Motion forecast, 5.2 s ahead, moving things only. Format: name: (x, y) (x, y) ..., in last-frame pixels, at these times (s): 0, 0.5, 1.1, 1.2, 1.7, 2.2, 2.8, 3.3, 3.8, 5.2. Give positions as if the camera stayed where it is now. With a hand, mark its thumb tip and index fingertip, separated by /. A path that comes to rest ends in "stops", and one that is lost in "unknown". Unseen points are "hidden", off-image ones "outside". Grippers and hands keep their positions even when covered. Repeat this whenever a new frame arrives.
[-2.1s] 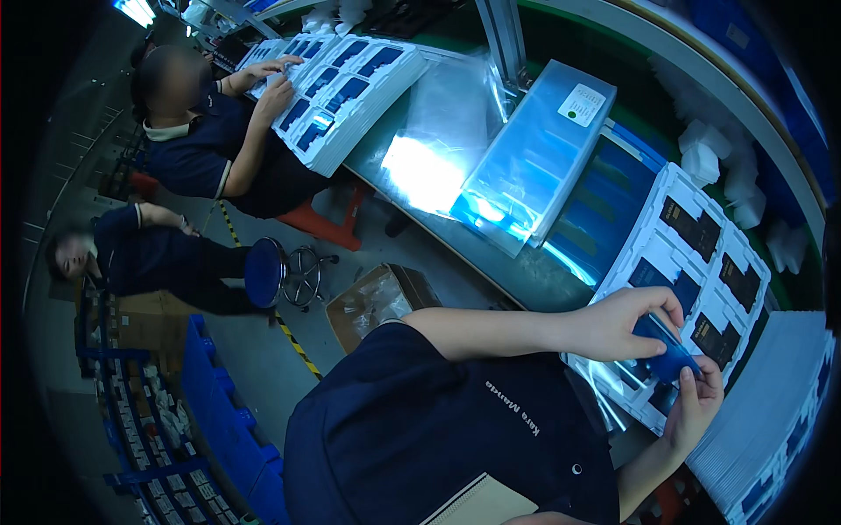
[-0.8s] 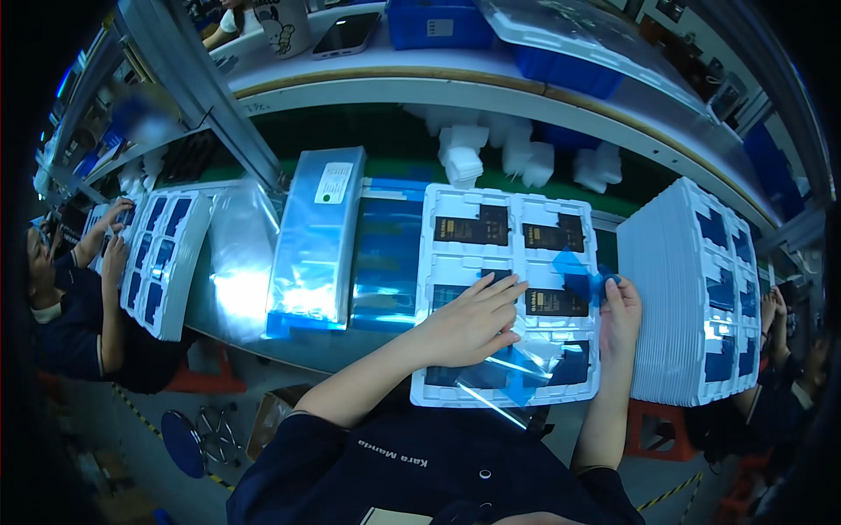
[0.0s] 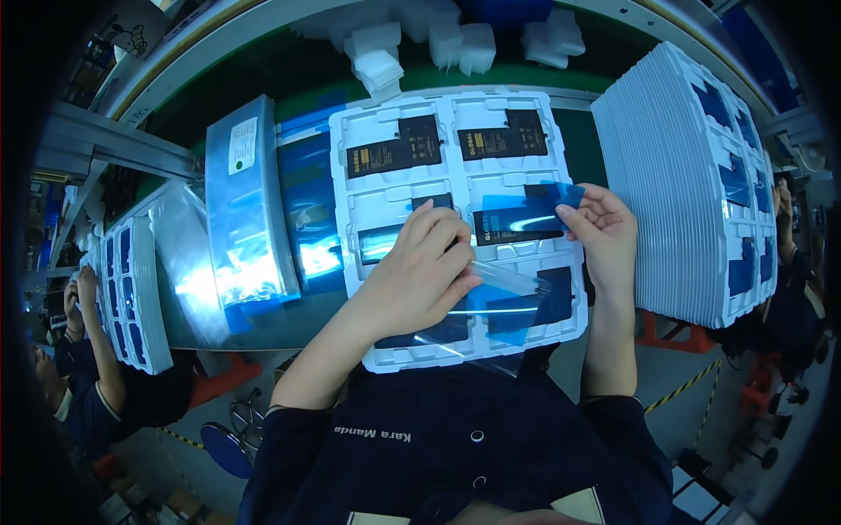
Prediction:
blue protective film piece: (528, 210) (519, 220) (513, 223) stops
blue protective film piece: (506, 312) (504, 313) (507, 314) (504, 294) (487, 266) (416, 295) (397, 175) (398, 129) (370, 132) (364, 153)
clear backing sheet: (484, 315) (480, 319) (482, 318) (482, 313) (467, 256) (423, 284) (264, 280) (191, 258) stops
left hand: (475, 281)/(461, 265) (477, 285)/(462, 270) (472, 280)/(461, 272) (468, 279)/(462, 271) (420, 244)/(428, 230) (411, 266)/(387, 232) (234, 258)/(227, 247) (170, 227)/(148, 224) (382, 216)/(336, 141) (363, 202)/(344, 158)
right hand: (562, 211)/(566, 188) (552, 214)/(553, 194) (547, 221)/(552, 190) (551, 223)/(565, 187) (520, 265)/(499, 254) (477, 253)/(453, 242) (484, 155)/(467, 144) (481, 149)/(477, 126) (438, 125)/(441, 104) (432, 151)/(431, 123)

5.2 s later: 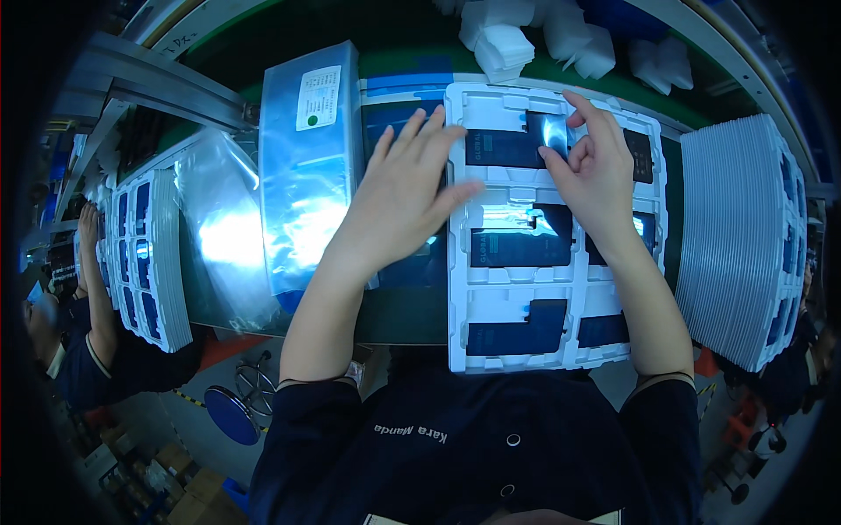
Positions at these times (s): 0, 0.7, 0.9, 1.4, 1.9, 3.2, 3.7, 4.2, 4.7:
white plastic tray of six batteries: (568, 230) (570, 228) (579, 224) (594, 219) (565, 231) (554, 232) stops
blue protective film piece: (515, 144) (521, 160) stops
clear sheet with blue films: (405, 184) (409, 187) (414, 191) (399, 154) (498, 238) (514, 218) (507, 224) (430, 178) (427, 160)
blue protective film piece: hidden hidden hidden hidden hidden (520, 147) (530, 180) (604, 150) (602, 152)
left hand: (472, 190)/(452, 134) (429, 176)/(423, 129) (432, 186)/(421, 130) (390, 144)/(379, 113) (489, 159)/(484, 140) (491, 169)/(483, 142) (488, 193)/(467, 166) (264, 159)/(366, 109) (264, 161)/(353, 104)
right hand: (553, 151)/(558, 122) (554, 156)/(557, 116) (576, 151)/(578, 111) (585, 147)/(599, 109) (533, 143)/(550, 103) (557, 163)/(556, 160) (588, 193)/(587, 177) (638, 151)/(641, 130) (634, 156)/(640, 143)

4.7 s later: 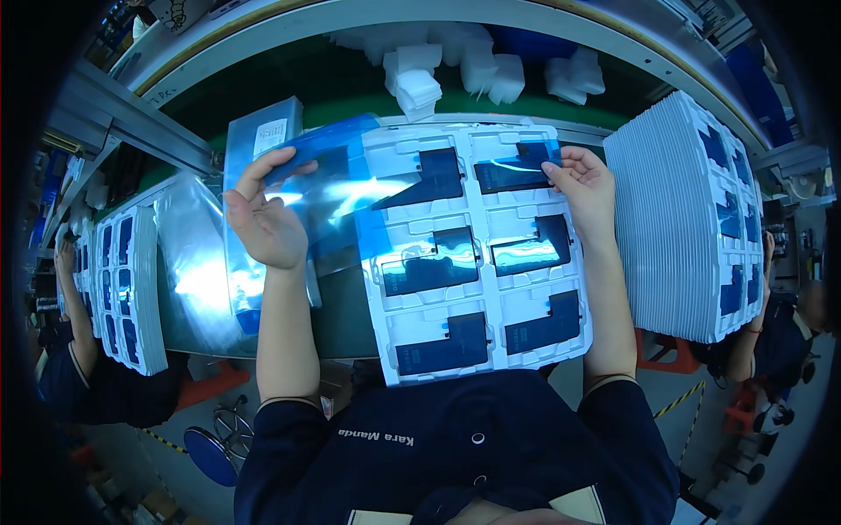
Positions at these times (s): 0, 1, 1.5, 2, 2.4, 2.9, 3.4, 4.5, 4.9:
white plastic tray of six batteries: (478, 247) (478, 247) (478, 247) (472, 248) (476, 251) (485, 250) (477, 253) (691, 234) (745, 230)
blue protective film piece: (423, 184) (423, 184) (423, 184) (423, 184) (422, 186) (410, 184) (402, 193) hidden hidden
clear sheet with blue films: (339, 190) (340, 190) (337, 187) (279, 109) (271, 118) (265, 125) (274, 129) (231, 142) (234, 140)
left hand: (222, 196)/(286, 151) (224, 197)/(281, 151) (230, 192)/(279, 147) (301, 159)/(243, 127) (295, 155)/(237, 125) (299, 145)/(240, 117) (323, 145)/(259, 114) (245, 166)/(218, 143) (249, 164)/(221, 142)
right hand: (547, 165)/(553, 153) (544, 166)/(550, 154) (540, 174)/(547, 146) (582, 290)/(586, 290) (585, 307)/(588, 314) (612, 303)/(610, 296) (587, 344)/(562, 304) unknown

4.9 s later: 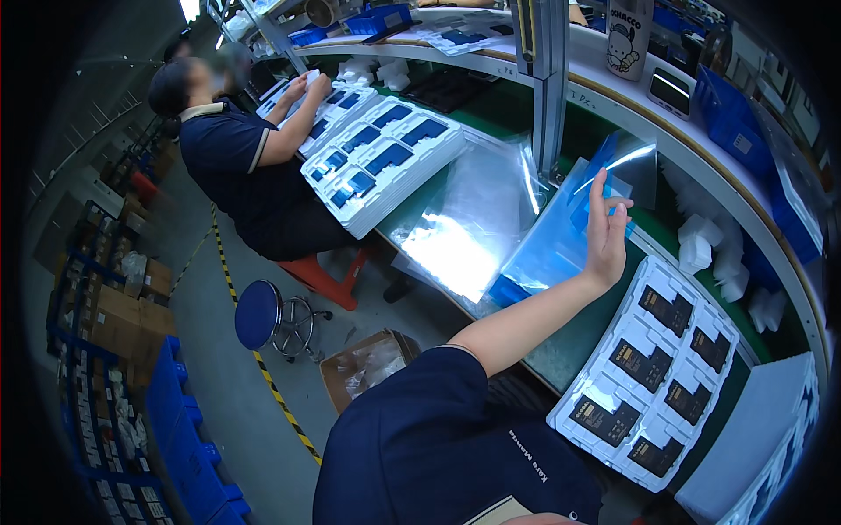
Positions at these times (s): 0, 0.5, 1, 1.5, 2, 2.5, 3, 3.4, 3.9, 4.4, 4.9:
clear sheet with blue films: (618, 184) (620, 185) (623, 181) (627, 197) (629, 201) (631, 204) (631, 198) (632, 196) (647, 273) (673, 396) (589, 422)
left hand: (620, 208)/(601, 172) (620, 209)/(605, 173) (609, 204)/(597, 170) (607, 201)/(603, 172) (606, 199)/(603, 172) (607, 201)/(604, 174) (607, 198)/(605, 172) (624, 218)/(612, 183) (636, 340)/(643, 300) (605, 442)/(637, 415) (572, 411)/(586, 399)

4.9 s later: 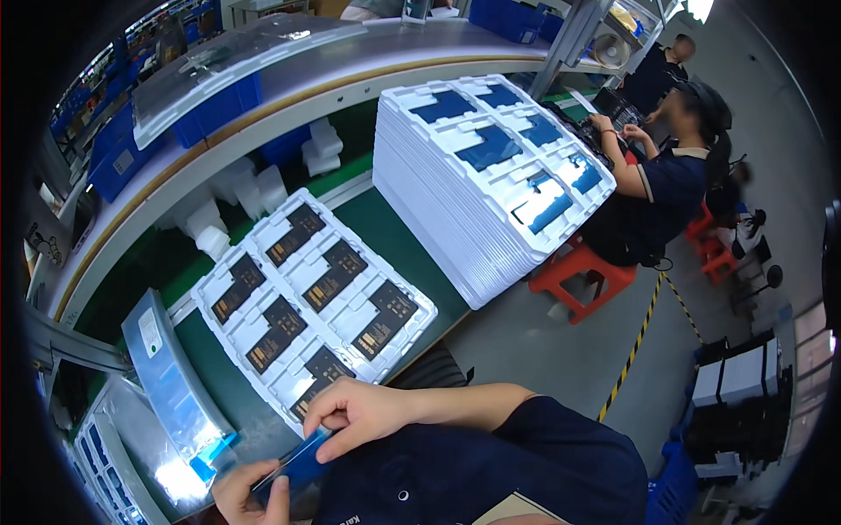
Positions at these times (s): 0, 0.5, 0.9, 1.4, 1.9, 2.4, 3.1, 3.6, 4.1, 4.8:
clear sheet with blue films: (296, 466) (305, 425) (345, 438) (357, 446) (353, 439) (338, 441) (317, 443) (350, 388) (347, 395) (380, 390)
blue protective film piece: hidden (302, 415) (321, 433) (311, 393) (303, 398) (299, 399) (292, 396) stops
blue protective film piece: hidden hidden hidden hidden hidden hidden hidden hidden (352, 363) (389, 363)
left hand: (279, 480)/(271, 464) (285, 434)/(276, 431) (336, 445)/(310, 450) (329, 452)/(312, 451) (330, 451)/(313, 449) (329, 446)/(312, 450) (305, 433)/(292, 434) (305, 424)/(310, 416) (329, 390)/(302, 359) (368, 396)/(338, 406)
right hand: (324, 454)/(305, 434) (320, 423)/(315, 410) (368, 397)/(353, 393) (345, 370)/(335, 350) (343, 370)/(336, 352) (346, 369)/(330, 342) (400, 307)/(402, 270) (381, 388)/(368, 382) (382, 355)/(365, 336) (406, 349)/(400, 339)

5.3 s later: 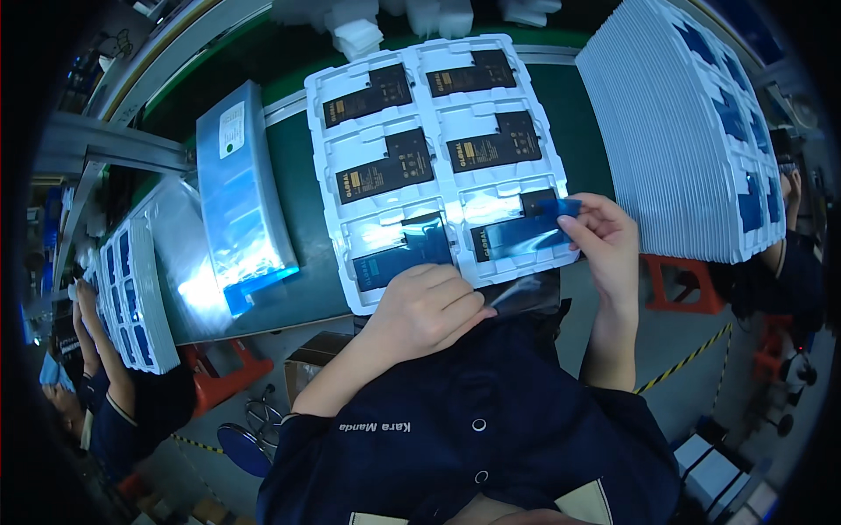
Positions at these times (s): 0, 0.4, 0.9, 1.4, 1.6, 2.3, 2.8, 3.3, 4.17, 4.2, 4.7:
clear sheet with blue films: (519, 295) (507, 297) (516, 294) (517, 293) (518, 292) (516, 310) (390, 296) (359, 281) (392, 296) stops
blue protective film piece: (528, 230) (518, 232) (518, 232) (516, 232) (514, 233) (527, 238) (492, 248) stops
blue protective film piece: hidden hidden hidden hidden hidden hidden (389, 278) (359, 269) (409, 187) (407, 187) (399, 191)
left hand: (479, 311)/(468, 305) (463, 301)/(460, 292) (464, 298)/(464, 289) (465, 296)/(465, 287) (467, 298)/(465, 292) (483, 310)/(482, 304) (295, 254)/(370, 234) (347, 283)/(329, 252) (379, 280)/(357, 258) stops
right hand: (569, 220)/(570, 198) (551, 222)/(554, 200) (552, 224)/(553, 203) (547, 224)/(550, 201) (549, 231)/(556, 192) (584, 245)/(563, 210) (456, 269)/(425, 275) (397, 266)/(390, 242) (431, 173)/(427, 143) (431, 174)/(428, 143) (432, 180)/(432, 152)

